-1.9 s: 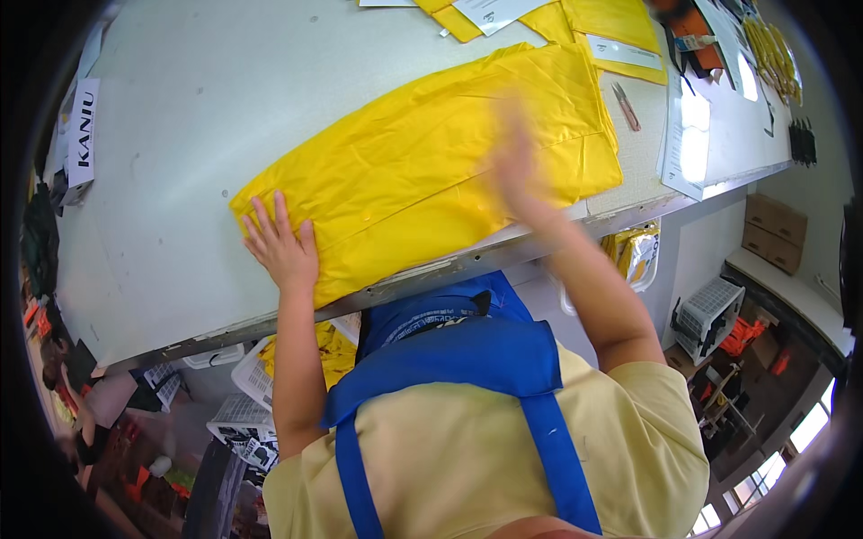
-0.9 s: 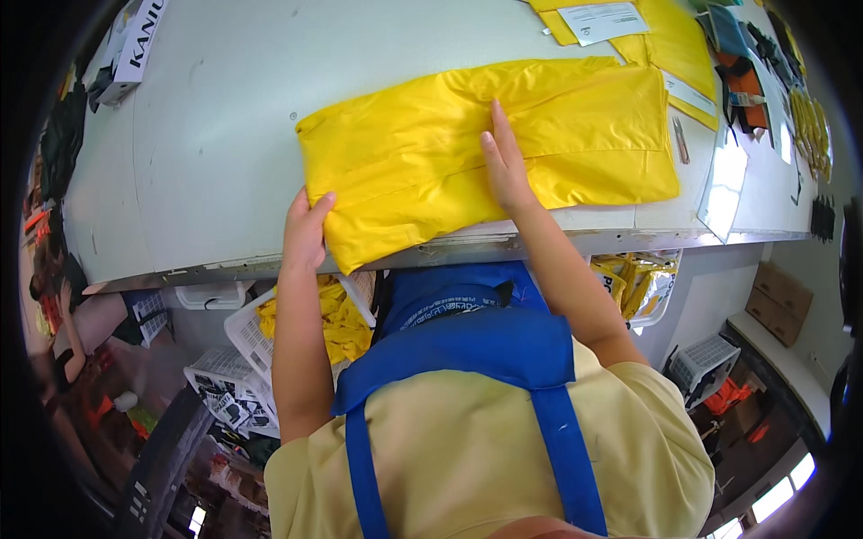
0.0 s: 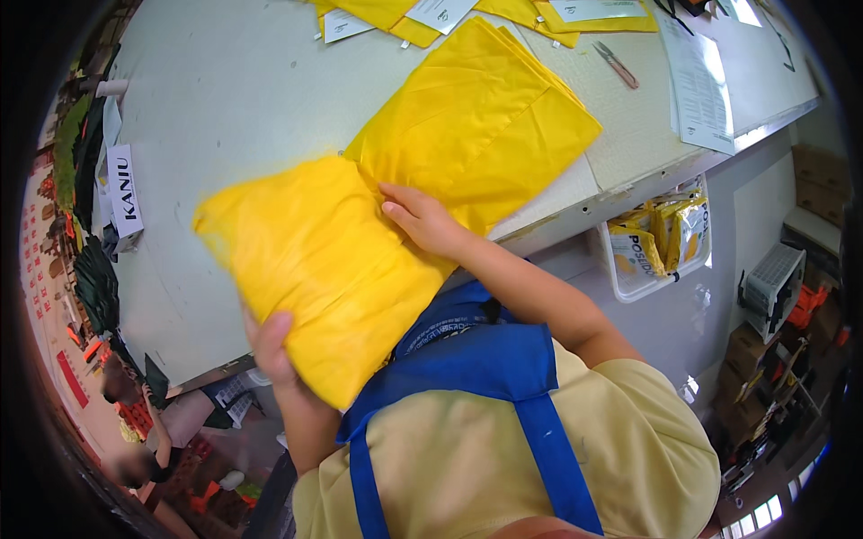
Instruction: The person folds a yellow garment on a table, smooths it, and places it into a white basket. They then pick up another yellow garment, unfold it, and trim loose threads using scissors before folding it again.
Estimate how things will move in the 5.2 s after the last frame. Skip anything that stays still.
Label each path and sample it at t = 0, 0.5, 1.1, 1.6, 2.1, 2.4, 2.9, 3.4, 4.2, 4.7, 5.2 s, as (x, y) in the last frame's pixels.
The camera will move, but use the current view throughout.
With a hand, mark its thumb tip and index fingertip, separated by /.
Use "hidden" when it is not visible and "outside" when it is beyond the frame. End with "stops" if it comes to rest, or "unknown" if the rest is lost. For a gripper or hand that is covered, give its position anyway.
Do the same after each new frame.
folded yellow garment: (391, 202) (425, 192) (432, 193) (430, 191) (431, 189) (402, 190) (405, 188) (425, 193) (387, 198) (362, 203) (367, 161)
left hand: (284, 317)/(265, 255) (288, 320)/(282, 302) (286, 318)/(280, 303) (290, 316)/(278, 306) (391, 163)/(361, 120) (482, 124)/(480, 73) (485, 138)/(491, 87) (319, 282)/(284, 272) (280, 312)/(274, 314) (272, 325)/(270, 324) (312, 366)/(318, 357)
right hand: (384, 207)/(381, 184) (524, 92)/(535, 95) (535, 86)/(540, 92) (529, 86)/(537, 86) (503, 79)/(501, 75) (514, 81)/(502, 75) (520, 85)/(517, 72) (526, 98)/(543, 71) (471, 107)/(478, 90) (434, 123)/(431, 115) (421, 119)/(424, 129)

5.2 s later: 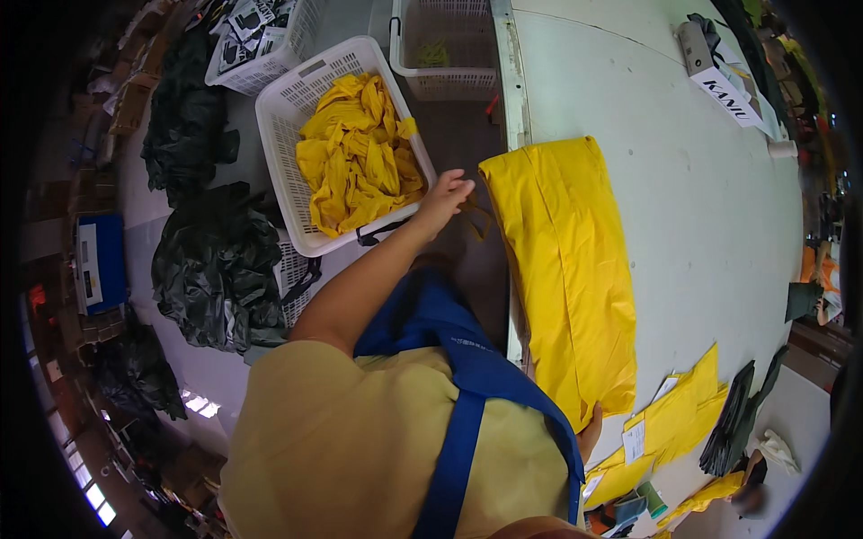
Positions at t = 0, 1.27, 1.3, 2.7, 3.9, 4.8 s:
folded yellow garment: (569, 276) (580, 148) (577, 147) (630, 169) (634, 132) (630, 67)
left hand: (469, 181)/(463, 175) (508, 287)/(511, 293) (510, 289)/(511, 297) (600, 89)/(599, 78) (577, 105)/(592, 92) (531, 42)/(537, 25)
right hand: (599, 405)/(589, 393) (619, 190)/(650, 167) (597, 208)/(626, 181) (576, 359)/(571, 373) (585, 345)/(587, 356) (617, 208)/(642, 226)

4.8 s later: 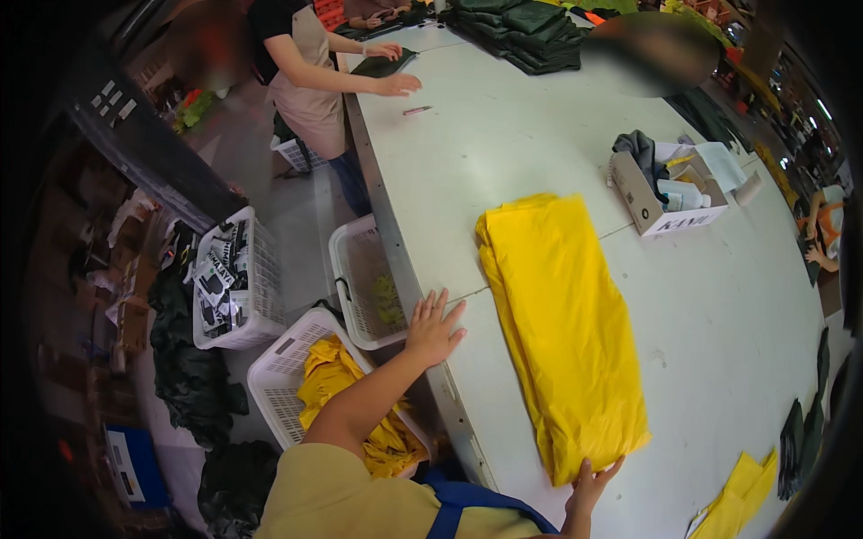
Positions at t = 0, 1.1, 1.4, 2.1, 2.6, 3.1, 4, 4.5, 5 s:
folded yellow garment: (566, 334) (447, 49) stops
tied bundle of yellow garments: (344, 391) (344, 391) (344, 391) (348, 436) (309, 495) (540, 401) (678, 462) (687, 440) (687, 439)
left hand: (461, 327)/(460, 299) (408, 369)/(395, 356) (413, 490)/(391, 477) (343, 481)/(348, 476) outside/(236, 534) unknown
right hand: (589, 462)/(622, 454) (498, 471)/(515, 442) (498, 475)/(516, 446) (510, 478)/(538, 448) (322, 505)/(316, 484) unknown

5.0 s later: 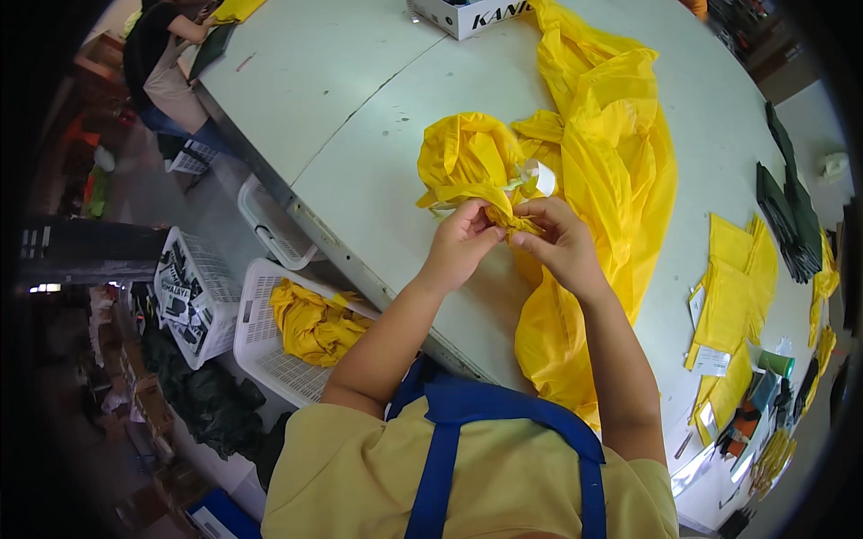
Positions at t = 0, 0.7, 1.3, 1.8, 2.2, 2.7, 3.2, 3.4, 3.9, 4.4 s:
tied bundle of yellow garments: (593, 189) (600, 190) (603, 208) (605, 219) (597, 232) (594, 238) (583, 230) (585, 249) (588, 293) (595, 281)
left hand: (502, 225)/(504, 202) (523, 264)/(530, 250) (515, 255)/(518, 240) (500, 275)/(504, 260) (504, 286)/(511, 276) (549, 302)/(552, 288) (562, 358)/(557, 348) (562, 354)/(557, 349) (544, 319)/(545, 316) (554, 331)/(555, 326)
right hand: (521, 232)/(523, 213) (550, 261)/(554, 254) (571, 260)/(575, 246) (565, 267)/(577, 230) (587, 273)/(611, 240) (599, 298)/(629, 254) (595, 328)/(613, 293) (590, 341)/(615, 306) (652, 334)/(651, 326) (577, 338)/(586, 330)

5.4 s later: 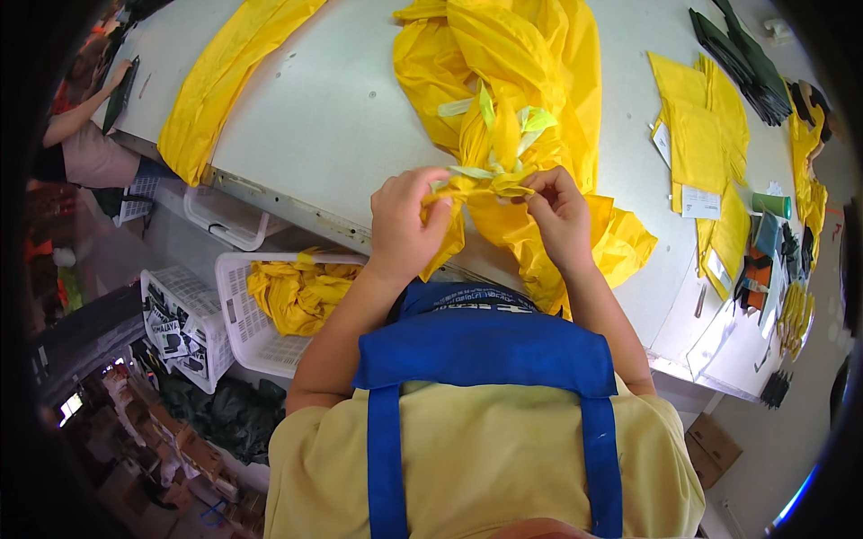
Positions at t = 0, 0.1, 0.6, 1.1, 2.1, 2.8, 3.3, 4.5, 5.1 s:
tied bundle of yellow garments: (512, 121) (515, 120) (516, 118) (517, 118) (514, 124) (513, 117) (509, 110) (495, 120) (502, 102)
left hand: (442, 196)/(442, 184) (451, 202)/(457, 191) (464, 217)/(469, 203) (490, 208)/(489, 161) (408, 100)/(410, 32) (445, 165)/(450, 143) (417, 154)/(424, 135) (389, 128)/(433, 141) (406, 160)/(421, 142)
right hand: (527, 197)/(531, 187) (512, 196)/(518, 182) (525, 180)/(523, 175) (517, 218)/(522, 168) (517, 145)/(487, 160) (602, 158)/(606, 138) (505, 156)/(499, 147) (495, 199)/(502, 140) (523, 124)/(526, 104)

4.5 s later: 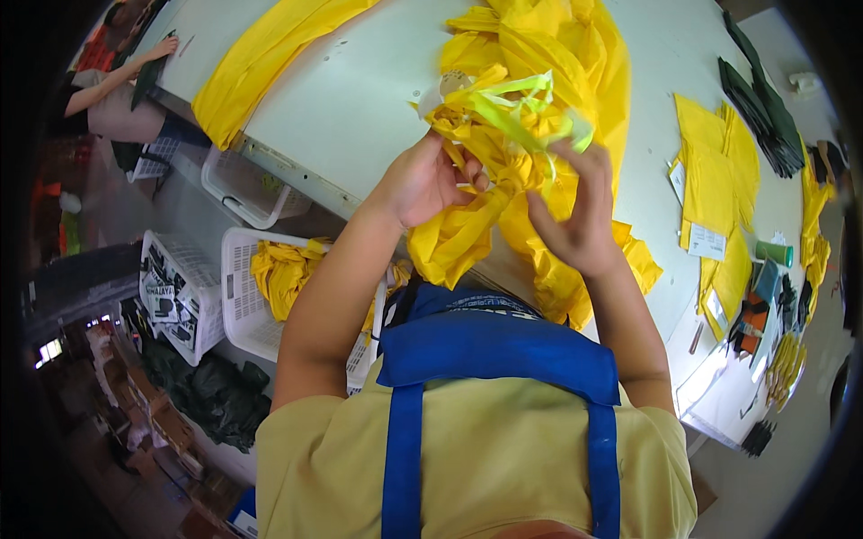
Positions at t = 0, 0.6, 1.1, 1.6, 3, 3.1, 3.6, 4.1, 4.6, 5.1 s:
tied bundle of yellow garments: (539, 128) (547, 115) (545, 116) (541, 128) (556, 136) (559, 136) (557, 146) (562, 143) (555, 129) (542, 145)
left hand: (440, 120)/(478, 140) (454, 150)/(471, 137) (482, 136)/(481, 99) (462, 237)/(459, 157) (489, 178)/(524, 155) (483, 173)/(525, 149) (506, 175)/(502, 127) (475, 185)/(486, 167) (462, 206)/(482, 180) (396, 199)/(420, 193)
right hand: (530, 199)/(547, 144) (560, 138)/(565, 122) (514, 209)/(497, 206) (586, 120)/(547, 106) (533, 262)/(584, 229) (526, 265)/(559, 229) (583, 237)/(599, 193) (670, 132)/(652, 121) (469, 169)/(485, 194) (441, 216)/(453, 206)

